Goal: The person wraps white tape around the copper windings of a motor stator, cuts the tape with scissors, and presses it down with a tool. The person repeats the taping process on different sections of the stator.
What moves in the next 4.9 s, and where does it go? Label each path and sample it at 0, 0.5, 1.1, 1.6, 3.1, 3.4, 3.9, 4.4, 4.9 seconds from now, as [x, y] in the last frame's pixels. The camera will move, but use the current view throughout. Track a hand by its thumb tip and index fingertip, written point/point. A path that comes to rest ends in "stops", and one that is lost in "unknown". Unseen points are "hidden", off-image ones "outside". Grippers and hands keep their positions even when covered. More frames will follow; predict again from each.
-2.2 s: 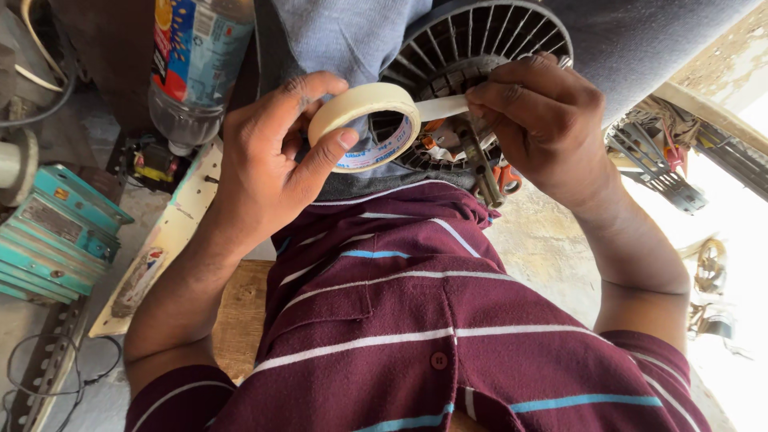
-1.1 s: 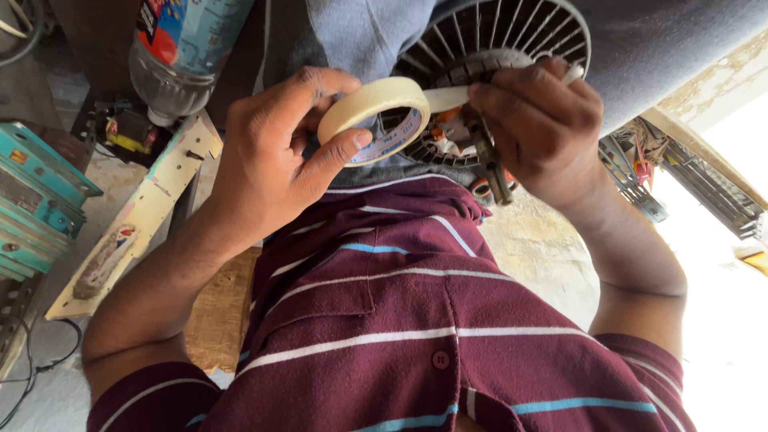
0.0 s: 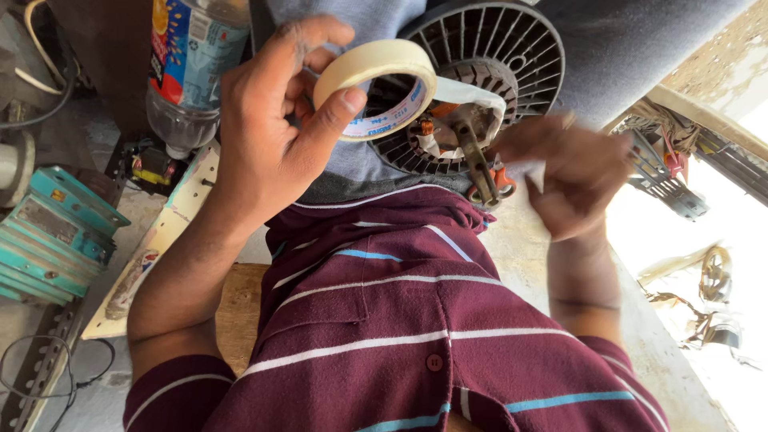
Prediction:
roll of white masking tape: [374, 90] [371, 117] [365, 145] [366, 151] [363, 112] [358, 122] [353, 130] [352, 143] [355, 152]
left hand: [361, 88]/[343, 44] [358, 117]/[342, 84] [352, 145]/[343, 109] [357, 155]/[346, 119] [361, 102]/[339, 70] [355, 113]/[335, 84] [353, 124]/[339, 95] [347, 136]/[337, 106] [352, 150]/[341, 119]
right hand: [510, 150]/[498, 152] [480, 96]/[476, 92] [458, 100]/[458, 96] [443, 104]/[445, 99] [466, 99]/[469, 97] [470, 95]/[472, 93] [467, 101]/[463, 94] [460, 104]/[453, 103] [447, 103]/[447, 100]

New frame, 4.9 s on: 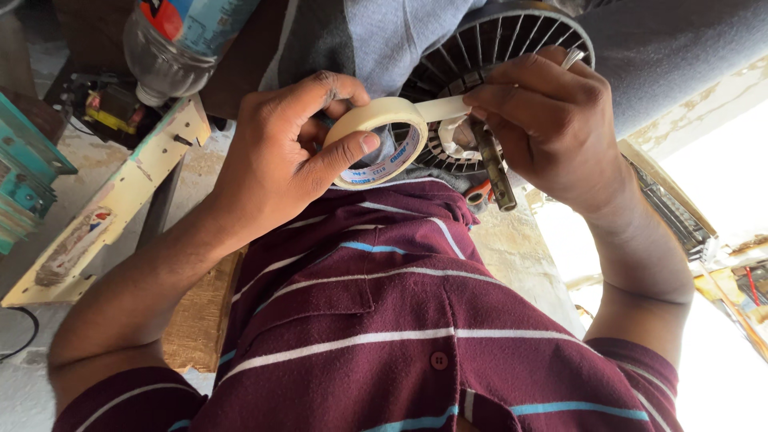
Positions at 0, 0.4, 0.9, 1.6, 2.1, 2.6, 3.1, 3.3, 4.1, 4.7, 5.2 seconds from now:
roll of white masking tape: [376, 143] [387, 170] [387, 171] [387, 172] [403, 106] [403, 130] [397, 134] [400, 136] [380, 124] [355, 122] [363, 128]
orange-handled scissors: [482, 191] [482, 191] [482, 191] [482, 191] [482, 191] [482, 191] [494, 180] [477, 192] [430, 199] [430, 181] [409, 207]
motor stator with shaft in round vented housing: [474, 122] [474, 122] [474, 122] [482, 109] [498, 113] [483, 114] stops
left hand: [374, 140]/[365, 105] [384, 166]/[374, 135] [380, 167]/[369, 140] [378, 163]/[368, 138] [406, 110]/[390, 64] [403, 125]/[394, 95] [396, 129]/[385, 86] [413, 126]/[397, 87] [396, 144]/[402, 105] [382, 140]/[387, 103] [360, 143]/[360, 104]
right hand: [473, 105]/[476, 101] [474, 107]/[481, 105] [468, 118]/[464, 110] [488, 169]/[474, 167] [513, 176]/[510, 172] [491, 104]/[499, 90] [491, 191]/[505, 178] [464, 201]/[485, 185] [429, 232]/[412, 206] [430, 220]/[416, 191] [421, 245]/[411, 218]

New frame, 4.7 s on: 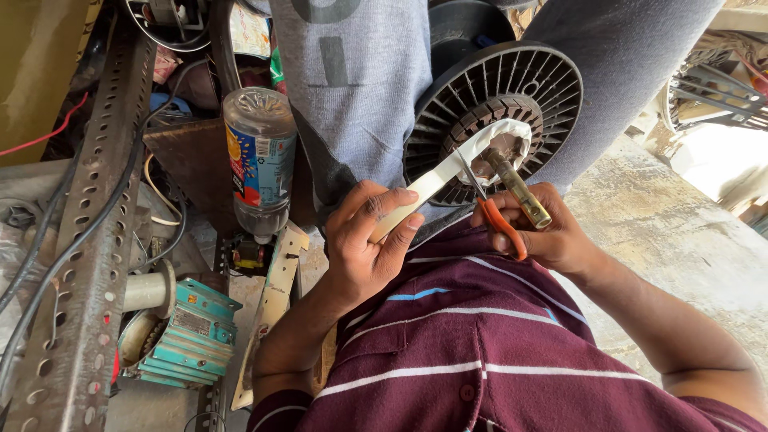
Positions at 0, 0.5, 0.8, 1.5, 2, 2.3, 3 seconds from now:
roll of white masking tape: [396, 214] [401, 220] [391, 234] [621, 181] [634, 104] hidden hidden
orange-handled scissors: [490, 208] [486, 231] [576, 195] [618, 206] stops
motor stator with shaft in round vented housing: [494, 144] [494, 144] [494, 144] [494, 144] [494, 144] [494, 144] [508, 120]
left hand: [421, 215]/[412, 192] [403, 229]/[391, 207] [400, 265]/[371, 233] [574, 242]/[594, 263] [617, 193]/[635, 201] [531, 147]/[549, 84] [452, 107]/[488, 83]
right hand: [499, 245]/[480, 221] [506, 263]/[489, 241] [559, 222]/[568, 202] [739, 139]/[629, 84] [708, 46]/[639, 28] outside [518, 201]/[541, 160]

